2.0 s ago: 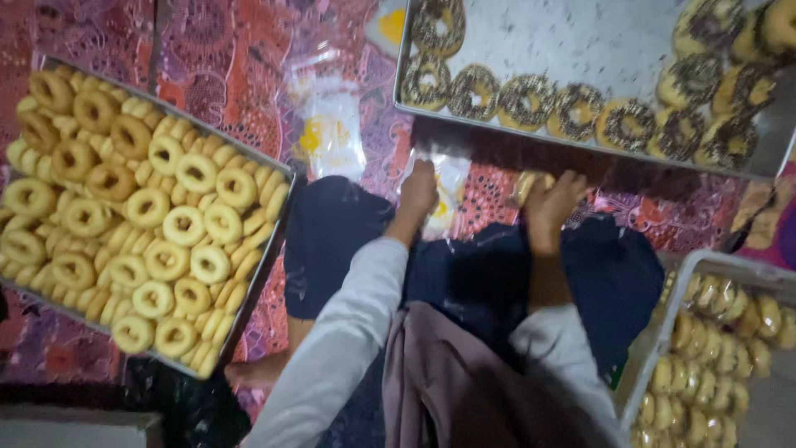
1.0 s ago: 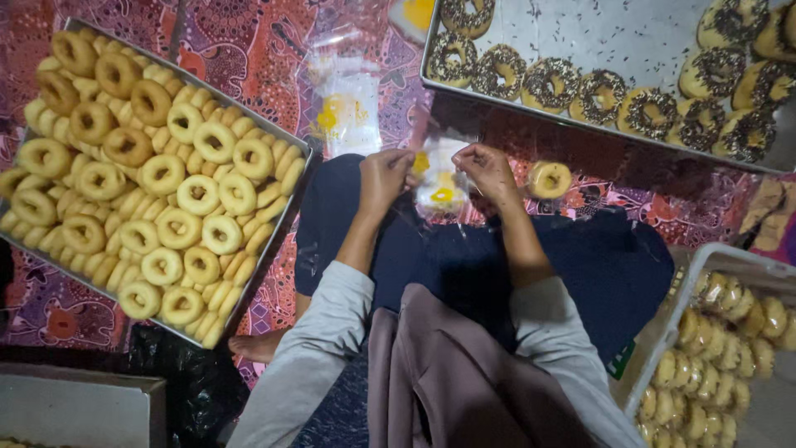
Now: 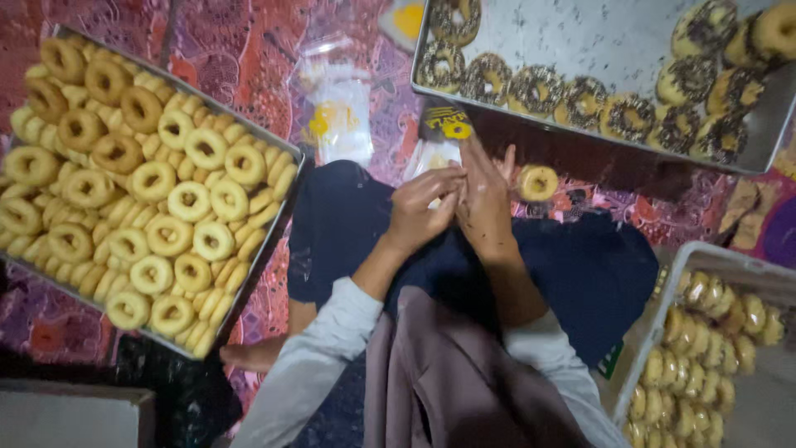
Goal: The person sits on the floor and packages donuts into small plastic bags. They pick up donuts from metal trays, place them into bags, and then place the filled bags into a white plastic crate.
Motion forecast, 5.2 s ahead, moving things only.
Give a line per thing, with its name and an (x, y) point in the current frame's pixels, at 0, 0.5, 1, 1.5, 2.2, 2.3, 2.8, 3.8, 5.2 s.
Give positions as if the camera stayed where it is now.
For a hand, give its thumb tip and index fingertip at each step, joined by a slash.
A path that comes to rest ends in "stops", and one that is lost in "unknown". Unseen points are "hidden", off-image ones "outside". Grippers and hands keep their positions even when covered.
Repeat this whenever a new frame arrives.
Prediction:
chocolate sprinkle donut: (488, 80) (488, 80) (453, 167) (424, 136) (326, 263) (328, 250) (352, 226) (309, 199) (536, 228)
clear plastic bag with yellow logo: (448, 134) (372, 121) (380, 116) (407, 126) (323, 257) (326, 248) (351, 226) (308, 200) (536, 228)
left hand: (450, 189)/(448, 171) (346, 107)/(368, 108) (348, 110)/(370, 95) (432, 194)/(392, 139) (319, 222)/(326, 213) (327, 225)/(329, 213) (329, 220)/(323, 203) (272, 212)/(286, 215) (461, 171)/(460, 168)
right hand: (454, 177)/(462, 146) (500, 109)/(491, 48) (462, 192)/(468, 145) (425, 157)/(440, 110) (334, 249)/(327, 239) (333, 245)/(316, 231) (367, 241)/(368, 203) (358, 173)/(357, 180) (481, 175)/(478, 165)

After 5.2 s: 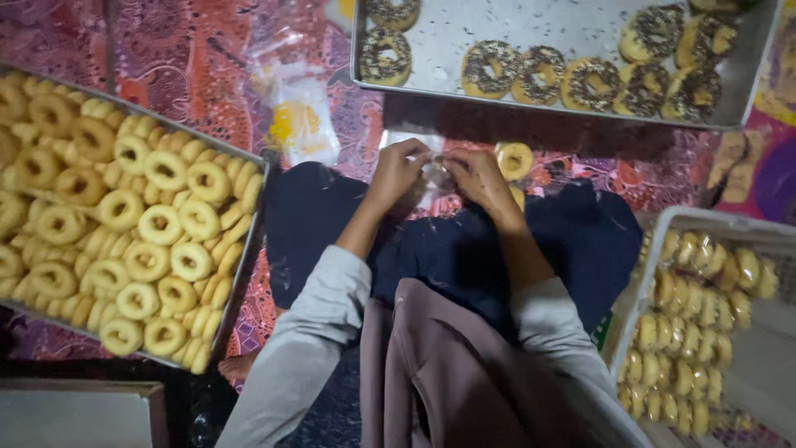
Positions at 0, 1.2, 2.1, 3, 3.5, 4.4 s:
clear plastic bag with yellow logo: (430, 177) (398, 176) (370, 172) (386, 225) (356, 149) (341, 137)
left hand: (428, 158)/(427, 156) (368, 165)/(370, 159) (356, 168)/(353, 161) (368, 189)/(371, 180) (348, 167)/(345, 158) (306, 96)/(304, 86)
right hand: (447, 161)/(443, 151) (424, 156)/(430, 143) (387, 175)/(392, 147) (390, 183)/(384, 174) (385, 184)/(385, 149) (384, 128)/(376, 113)

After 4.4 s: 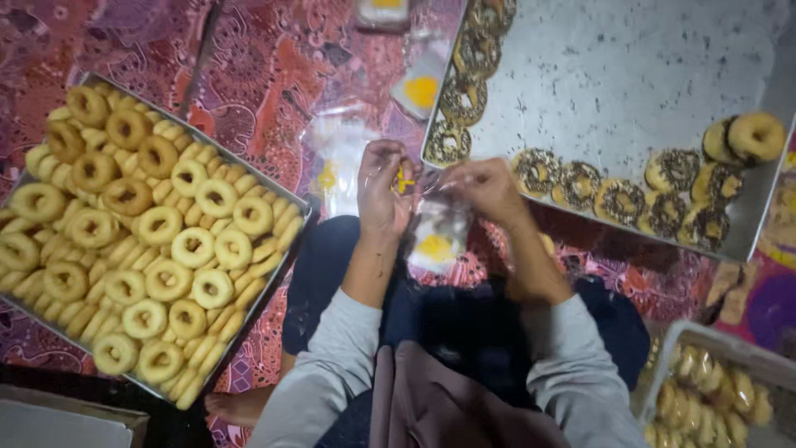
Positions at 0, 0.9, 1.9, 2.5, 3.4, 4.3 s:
chocolate sprinkle donut: (463, 100) (430, 184) (353, 261) (351, 300) (364, 255) (538, 226)
clear plastic bag with yellow logo: (408, 179) (395, 159) (357, 255) (354, 294) (365, 253) (537, 227)
left hand: (390, 140)/(389, 131) (355, 146)/(382, 122) (341, 257)/(344, 248) (342, 266)/(346, 257) (334, 256)/(337, 259) (441, 197)/(444, 197)
right hand: (446, 178)/(440, 164) (439, 218)/(454, 176) (372, 258)/(367, 239) (341, 267)/(325, 246) (385, 242)/(380, 238) (547, 216)/(566, 203)

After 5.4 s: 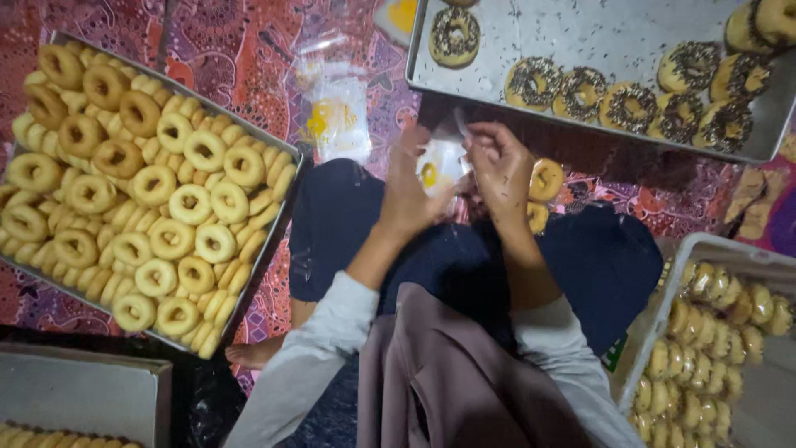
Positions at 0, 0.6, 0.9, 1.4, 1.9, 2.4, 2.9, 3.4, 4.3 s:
chocolate sprinkle donut: (454, 36) (454, 36) (454, 36) (452, 45) (420, 148) (419, 121) (347, 247) (350, 244) (338, 211)
clear plastic bag with yellow logo: (440, 162) (433, 183) (430, 174) (357, 114) (363, 105) (402, 115) (336, 249) (340, 251) (333, 217)
left hand: (445, 181)/(422, 142) (428, 174)/(425, 169) (417, 159)/(417, 149) (339, 99)/(341, 97) (322, 98)/(346, 83) (422, 179)/(379, 133) (311, 232)/(317, 226) (333, 235)/(334, 225) (308, 241)/(316, 246)
right hand: (466, 145)/(464, 137) (446, 173)/(444, 164) (456, 184)/(445, 163) (445, 86)/(474, 51) (427, 176)/(434, 130) (420, 148)/(432, 99) (344, 238)/(342, 226) (335, 222)/(316, 198) (373, 218)/(375, 218)

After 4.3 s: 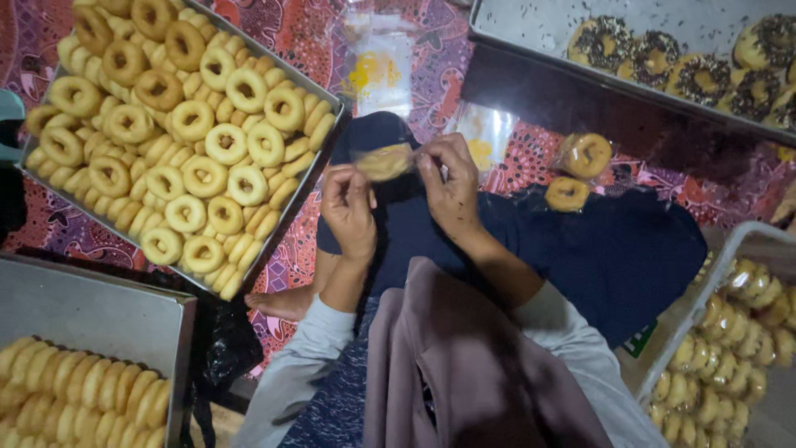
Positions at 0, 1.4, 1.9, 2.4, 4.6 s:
chocolate sprinkle donut: (587, 156) (587, 156) (620, 158) (661, 252) (755, 274)
chocolate sprinkle donut: (383, 162) (598, 201) (717, 225) (697, 261) (750, 318)
clear plastic bag with yellow logo: (587, 156) (587, 156) (620, 158) (661, 252) (755, 274)
clear plastic bag with yellow logo: (383, 162) (593, 203) (711, 222) (692, 261) (750, 318)
left hand: (356, 183)/(362, 190) (560, 197)/(555, 197) (618, 169)/(640, 146) (670, 211)/(677, 259) (471, 120)/(474, 111)
right hand: (424, 168)/(425, 169) (618, 206)/(651, 175) (676, 238)/(698, 222) (680, 272)/(673, 255) (614, 221)/(625, 216)

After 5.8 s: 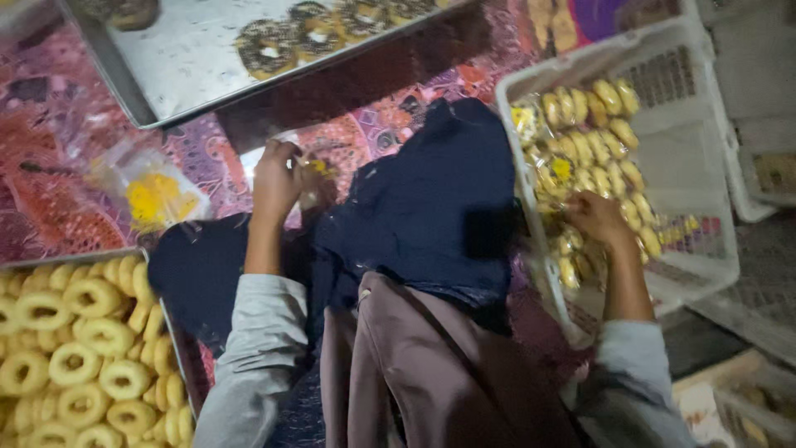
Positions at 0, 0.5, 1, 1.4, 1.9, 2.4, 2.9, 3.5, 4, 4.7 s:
wrapped donut: (566, 221) (552, 234) stops
chocolate sprinkle donut: (266, 49) (266, 49) (266, 49) (266, 49) (251, 70) (181, 148) (194, 292) (214, 321) (253, 294) (244, 267)
clear plastic bag with yellow logo: (316, 172) (332, 166) (250, 153) (235, 154) (157, 160) (171, 137) (203, 282) (223, 313) (259, 289) (248, 264)
left hand: (295, 163)/(297, 154) (342, 170)/(332, 158) (259, 161)/(240, 143) (195, 135)/(171, 125) (114, 161)/(126, 150) (174, 153)/(180, 110) (189, 285)/(189, 274) (203, 302)/(201, 292) (187, 306)/(186, 296) (238, 289)/(243, 300)
right hand: (572, 212)/(572, 197) (409, 150)/(430, 105) (283, 166)/(255, 141) (279, 145)/(261, 130) (284, 114)/(252, 45) (194, 177)/(161, 125) (203, 273)/(201, 256) (197, 294)/(168, 289) (247, 283)/(234, 271) (285, 246)/(290, 249)

